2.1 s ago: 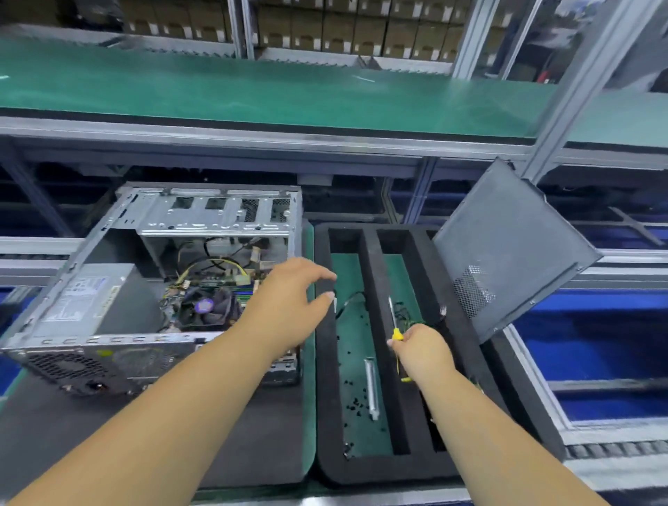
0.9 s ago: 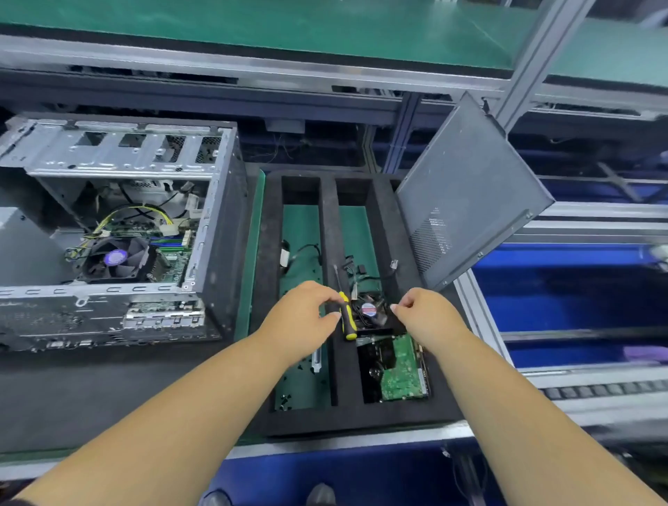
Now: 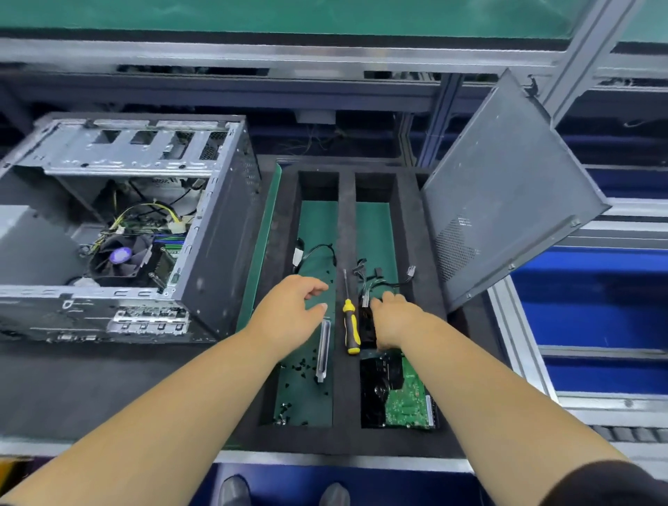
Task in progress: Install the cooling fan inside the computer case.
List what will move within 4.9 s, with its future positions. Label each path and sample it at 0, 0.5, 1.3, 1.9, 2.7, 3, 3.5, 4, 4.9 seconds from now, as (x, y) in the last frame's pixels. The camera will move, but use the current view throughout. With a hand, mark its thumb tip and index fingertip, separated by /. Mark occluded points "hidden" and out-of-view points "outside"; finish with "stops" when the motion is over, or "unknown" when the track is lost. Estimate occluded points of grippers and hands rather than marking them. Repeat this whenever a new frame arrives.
black square cooling fan: (369, 327) (369, 319) (380, 279) (363, 270) (288, 211) (228, 193) (49, 191) outside (3, 193)
left hand: (321, 303)/(327, 283) (320, 298)/(325, 280) (370, 263)/(360, 281) (358, 253)/(345, 254) (264, 203)/(265, 211) (217, 198)/(230, 199) (25, 144)/(80, 171) outside/(23, 181) (2, 163)/(14, 169)
right hand: (383, 343)/(378, 304) (390, 335)/(372, 292) (385, 306)/(379, 254) (380, 255)/(378, 259) (345, 200)/(328, 164) (296, 163)/(269, 153) (38, 156)/(76, 135) (12, 202)/(43, 182) (59, 199)/(65, 191)

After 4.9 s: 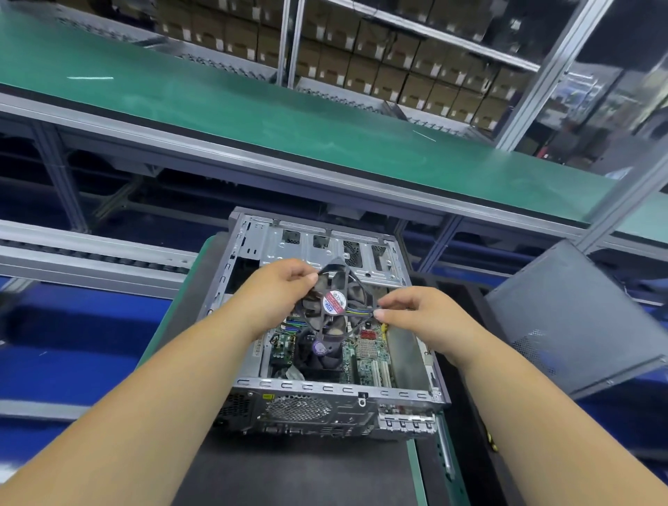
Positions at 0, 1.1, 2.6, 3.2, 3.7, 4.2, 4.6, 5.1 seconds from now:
yellow and black screwdriver: (491, 440) (491, 440) (491, 440) (491, 440) (487, 409) (483, 410) (490, 442) (478, 477)
black square cooling fan: (335, 304) (317, 377) (310, 379) (313, 363) stops
left hand: (316, 275)/(323, 280) (337, 375)/(320, 379) (342, 356)/(329, 362) (334, 333)/(342, 331) (404, 359)/(423, 349) (493, 408)/(508, 393) (507, 423)/(528, 414) (437, 448)/(453, 432)
right hand: (373, 313)/(373, 306) (352, 364)/(347, 365) (385, 304)/(381, 312) (466, 363)/(463, 370) (477, 408)/(493, 403) (490, 424)/(495, 413) (494, 432)/(501, 434) (483, 467)/(489, 468)

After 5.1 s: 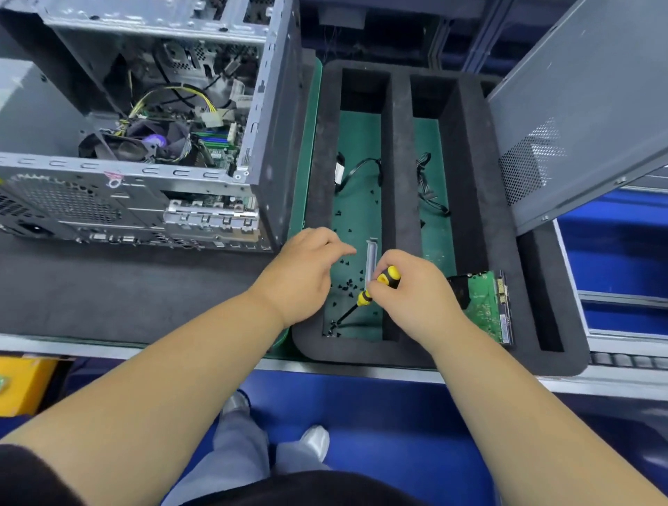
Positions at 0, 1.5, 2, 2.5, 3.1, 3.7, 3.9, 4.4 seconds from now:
yellow and black screwdriver: (368, 295) (522, 214) (537, 179) (204, 99) outside (11, 157) (28, 207) outside
black square cooling fan: (120, 150) (120, 150) (120, 150) (120, 150) (120, 150) (120, 155) (112, 160) (78, 187)
small silver screw: (333, 326) (405, 239) (356, 210) (24, 58) outside outside outside outside
left hand: (320, 264)/(350, 249) (380, 233)/(392, 232) (337, 197)/(358, 192) (136, 89)/(155, 86) (80, 59)/(119, 70) (110, 131)/(135, 139) (102, 140)/(131, 145) (88, 156)/(93, 159)
right hand: (370, 284)/(376, 285) (541, 180)/(540, 193) (564, 142)/(550, 156) (287, 96)/(311, 121) (108, 54)/(102, 89) (78, 158)/(108, 199) (93, 210)/(102, 244) (47, 260)/(35, 274)

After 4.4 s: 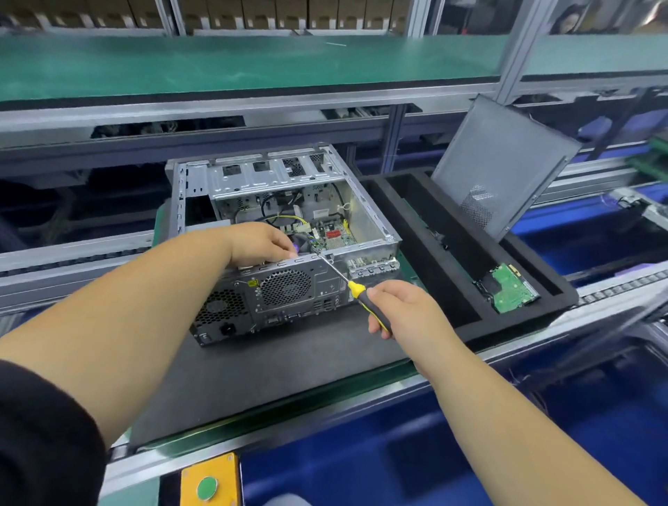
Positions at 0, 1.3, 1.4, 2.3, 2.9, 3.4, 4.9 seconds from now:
yellow and black screwdriver: (358, 291) (345, 310) (344, 310) (339, 308) (335, 315) stops
small silver screw: (322, 257) (313, 273) (313, 273) (309, 271) stops
left hand: (295, 257)/(296, 258) (287, 256)/(281, 264) (287, 256)/(282, 264) (285, 257)/(282, 264) (282, 258)/(277, 266) (284, 256)/(281, 264) (285, 255)/(283, 263)
right hand: (370, 286)/(360, 299) (358, 305)/(347, 319) (356, 305)/(346, 320) (351, 305)/(341, 319) (327, 310)/(325, 324) (338, 308)/(313, 329) (336, 304)/(315, 332)

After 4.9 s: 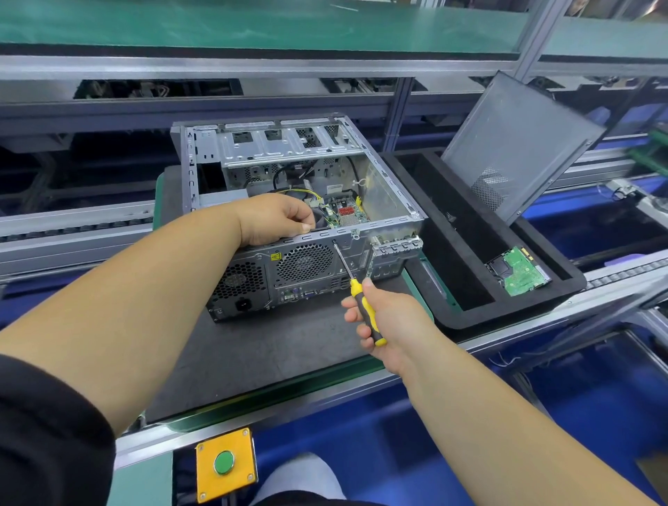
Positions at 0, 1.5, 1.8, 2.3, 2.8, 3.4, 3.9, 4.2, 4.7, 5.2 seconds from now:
right hand: (363, 281)/(342, 308) (350, 282)/(343, 306) (350, 272)/(338, 301) (357, 274)/(339, 303) (361, 276)/(333, 304) (344, 275)/(344, 298) (349, 276)/(347, 300) (352, 272)/(344, 301) (361, 273)/(345, 298) (354, 272)/(351, 299)

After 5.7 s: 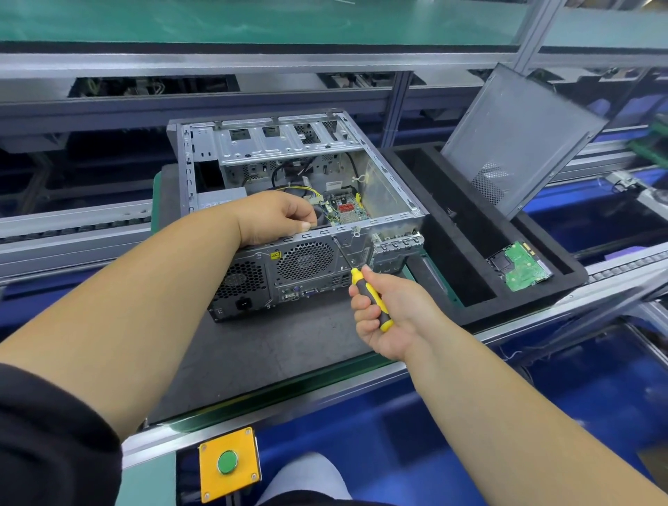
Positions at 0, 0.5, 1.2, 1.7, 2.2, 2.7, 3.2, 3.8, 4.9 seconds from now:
yellow and black screwdriver: (361, 283) (383, 275) (439, 185) (454, 177) (474, 225) (464, 267) (456, 284) (487, 207) (529, 143)
black square cooling fan: (304, 255) (304, 256) hidden hidden (320, 250) stops
small silver screw: hidden hidden hidden hidden hidden hidden (459, 306) (484, 229) (499, 160)
left hand: (307, 227)/(308, 235) (308, 223)/(311, 233) (343, 239)/(331, 232) (389, 202)/(344, 217) (466, 196)/(452, 201) (459, 216)/(446, 220) (477, 200)/(469, 205) (464, 201)/(468, 201) (455, 179)/(469, 167)
right hand: (359, 269)/(347, 293) (380, 259)/(363, 285) (452, 198)/(441, 188) (464, 179)/(460, 175) (475, 209)/(474, 219) (455, 254)/(473, 253) (446, 276)/(455, 275) (484, 187)/(489, 199) (547, 119)/(546, 129)

